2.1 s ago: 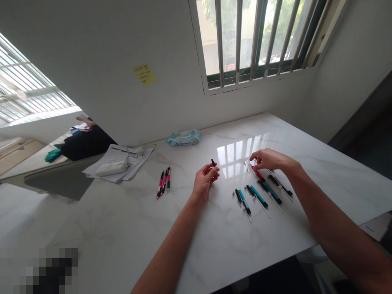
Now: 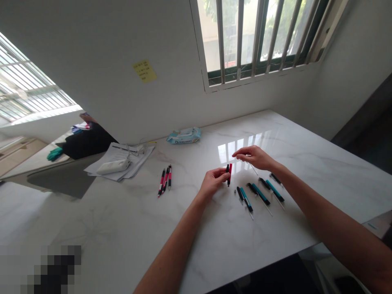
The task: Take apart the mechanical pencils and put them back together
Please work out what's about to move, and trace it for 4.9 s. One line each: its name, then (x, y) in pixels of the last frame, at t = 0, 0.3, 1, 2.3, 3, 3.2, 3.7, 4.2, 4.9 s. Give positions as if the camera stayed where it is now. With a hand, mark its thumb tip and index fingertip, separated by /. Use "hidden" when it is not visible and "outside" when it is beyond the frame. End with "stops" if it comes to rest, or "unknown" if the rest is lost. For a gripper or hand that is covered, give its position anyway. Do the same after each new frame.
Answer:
red pencil barrel: (230, 171) (230, 172) (231, 172) (230, 171) (230, 171) (230, 171) (231, 172) (231, 173) (223, 168)
thin inner lead tube: (255, 171) (255, 171) (255, 171) (254, 168) (250, 160) (248, 159) (236, 150) (235, 150) (219, 157)
left hand: (232, 174)/(233, 171) (233, 174)/(233, 171) (232, 174)/(233, 171) (232, 174)/(231, 171) (232, 175)/(231, 171) (232, 175)/(232, 171) (232, 176)/(232, 172) (233, 176)/(232, 173) (226, 170)/(225, 169)
right hand: (236, 157)/(232, 157) (236, 157)/(234, 155) (235, 161)/(234, 160) (252, 165)/(254, 164) (253, 162)/(255, 161) (252, 161)/(254, 161) (235, 152)/(238, 155) (234, 155)/(236, 157) (246, 162)/(247, 163)

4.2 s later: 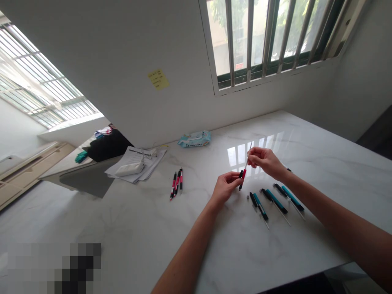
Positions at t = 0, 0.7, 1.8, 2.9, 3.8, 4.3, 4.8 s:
red pencil barrel: (244, 176) (236, 171) (243, 174) (233, 168) (227, 170) (228, 170) (231, 170)
black pencil grip section: (241, 174) (232, 170) (240, 173) (254, 145) (249, 157) (245, 163) (242, 165)
thin inner lead tube: (249, 154) (233, 161) (246, 161) (238, 157) (237, 163) (236, 166) hidden
left hand: (246, 180)/(245, 176) (239, 174)/(238, 172) (246, 179)/(245, 177) (234, 172)/(232, 171) (226, 173)/(227, 172) (227, 173)/(230, 171) (228, 172)/(233, 170)
right hand: (247, 158)/(250, 160) (259, 166)/(260, 166) (252, 152)/(250, 147) (259, 143)/(257, 142) (251, 159)/(246, 158) (248, 164)/(243, 164) (245, 167)/(244, 166)

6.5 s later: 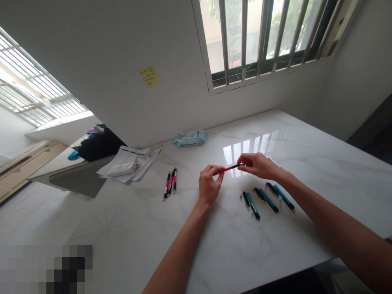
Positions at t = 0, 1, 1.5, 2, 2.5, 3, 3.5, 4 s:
red pencil barrel: (225, 170) (226, 171) (226, 172) (227, 173) (224, 173) (216, 172) hidden hidden
black pencil grip section: (235, 166) (236, 166) (235, 168) (236, 168) (234, 168) (218, 162) hidden hidden
left hand: (224, 172)/(226, 170) (227, 173)/(229, 171) (227, 174)/(229, 172) (228, 175)/(230, 173) (220, 166)/(221, 163) (218, 170)/(217, 156) (179, 174)/(184, 169) (181, 172)/(184, 168)
right hand: (238, 168)/(239, 168) (237, 167)/(240, 167) (238, 167)/(243, 169) (238, 164)/(243, 169) (232, 168)/(235, 172) (233, 168)/(232, 166) (255, 149)/(253, 149) (270, 162)/(259, 149)

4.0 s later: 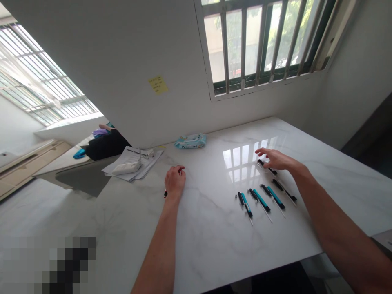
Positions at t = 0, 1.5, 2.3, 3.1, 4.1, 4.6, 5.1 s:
black pencil grip section: (261, 163) (214, 173) (218, 174) (221, 177) (220, 178) (215, 171) (212, 170)
left hand: (181, 172)/(185, 168) (217, 175)/(215, 174) (221, 176)/(220, 175) (225, 179)/(225, 178) (225, 180)/(225, 178) (221, 173)/(221, 171) (218, 172)/(217, 169)
right hand: (265, 165)/(256, 154) (246, 153)/(246, 152) (229, 171)/(228, 166) (226, 174)/(226, 174) (228, 179)/(237, 186) (253, 154)/(252, 153) (266, 158)/(267, 155)

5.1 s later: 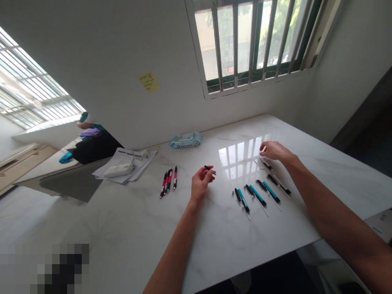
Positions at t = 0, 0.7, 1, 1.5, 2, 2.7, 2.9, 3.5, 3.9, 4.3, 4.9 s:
white pencil barrel: (266, 163) (230, 171) (225, 177) (218, 174) (221, 176) (226, 175) (227, 175) (222, 175) (222, 175) (226, 177) (227, 175)
black pencil grip section: (208, 168) (219, 172) (222, 173) (213, 170) (218, 172) (223, 176) (224, 176) (220, 173) (220, 173) (223, 175) (224, 176)
thin inner lead tube: (268, 172) (268, 172) (268, 172) (268, 172) (268, 172) (266, 168) (265, 167) (264, 165) (257, 156) (236, 152) (232, 158)
left hand: (214, 170)/(213, 167) (225, 176)/(224, 174) (227, 178)/(227, 178) (219, 172)/(219, 173) (224, 176)/(223, 176) (227, 179)/(227, 178) (227, 180)/(227, 179) (225, 176)/(224, 175) (225, 176)/(224, 175) (227, 178)/(227, 177) (228, 179)/(227, 178)
right hand: (260, 155)/(261, 152) (231, 166)/(230, 161) (229, 173)/(227, 167) (263, 169)/(263, 167) (249, 164)/(251, 164) (231, 169)/(229, 168) (230, 171)/(229, 170) (261, 163)/(264, 162) (263, 158)/(263, 158) (241, 156)/(238, 154) (233, 161)/(232, 160)

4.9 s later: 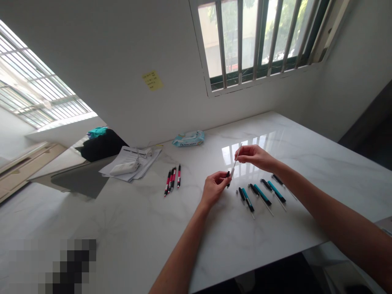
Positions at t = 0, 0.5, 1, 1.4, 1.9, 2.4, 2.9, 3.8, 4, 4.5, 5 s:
white pencil barrel: (232, 174) (231, 173) (217, 168) (227, 175) (230, 175) (230, 174) (231, 175) (220, 169) (211, 167) (213, 171) (213, 172)
black pencil grip section: (228, 174) (227, 173) (213, 166) (224, 172) (227, 174) (227, 173) (228, 174) (226, 196) (226, 196) (236, 160) (237, 157)
thin inner lead tube: (237, 157) (237, 159) (207, 158) (231, 160) (236, 160) (235, 161) (236, 163) (218, 156) (203, 158) (221, 161) (224, 165)
left hand: (232, 178)/(231, 176) (232, 177)/(231, 176) (219, 169)/(218, 168) (230, 176)/(229, 176) (232, 178)/(230, 178) (233, 178)/(231, 178) (233, 178)/(232, 178) (223, 171)/(221, 170) (212, 166)/(210, 166) (214, 172)/(213, 170) (215, 174)/(215, 172)
right hand: (237, 160)/(237, 158) (236, 166)/(233, 163) (258, 161)/(259, 160) (243, 152)/(243, 150) (240, 151)/(240, 146) (240, 153)/(238, 148) (232, 176)/(230, 172) (235, 151)/(235, 159) (230, 191)/(227, 186) (236, 163)/(235, 161) (238, 159)/(237, 158)

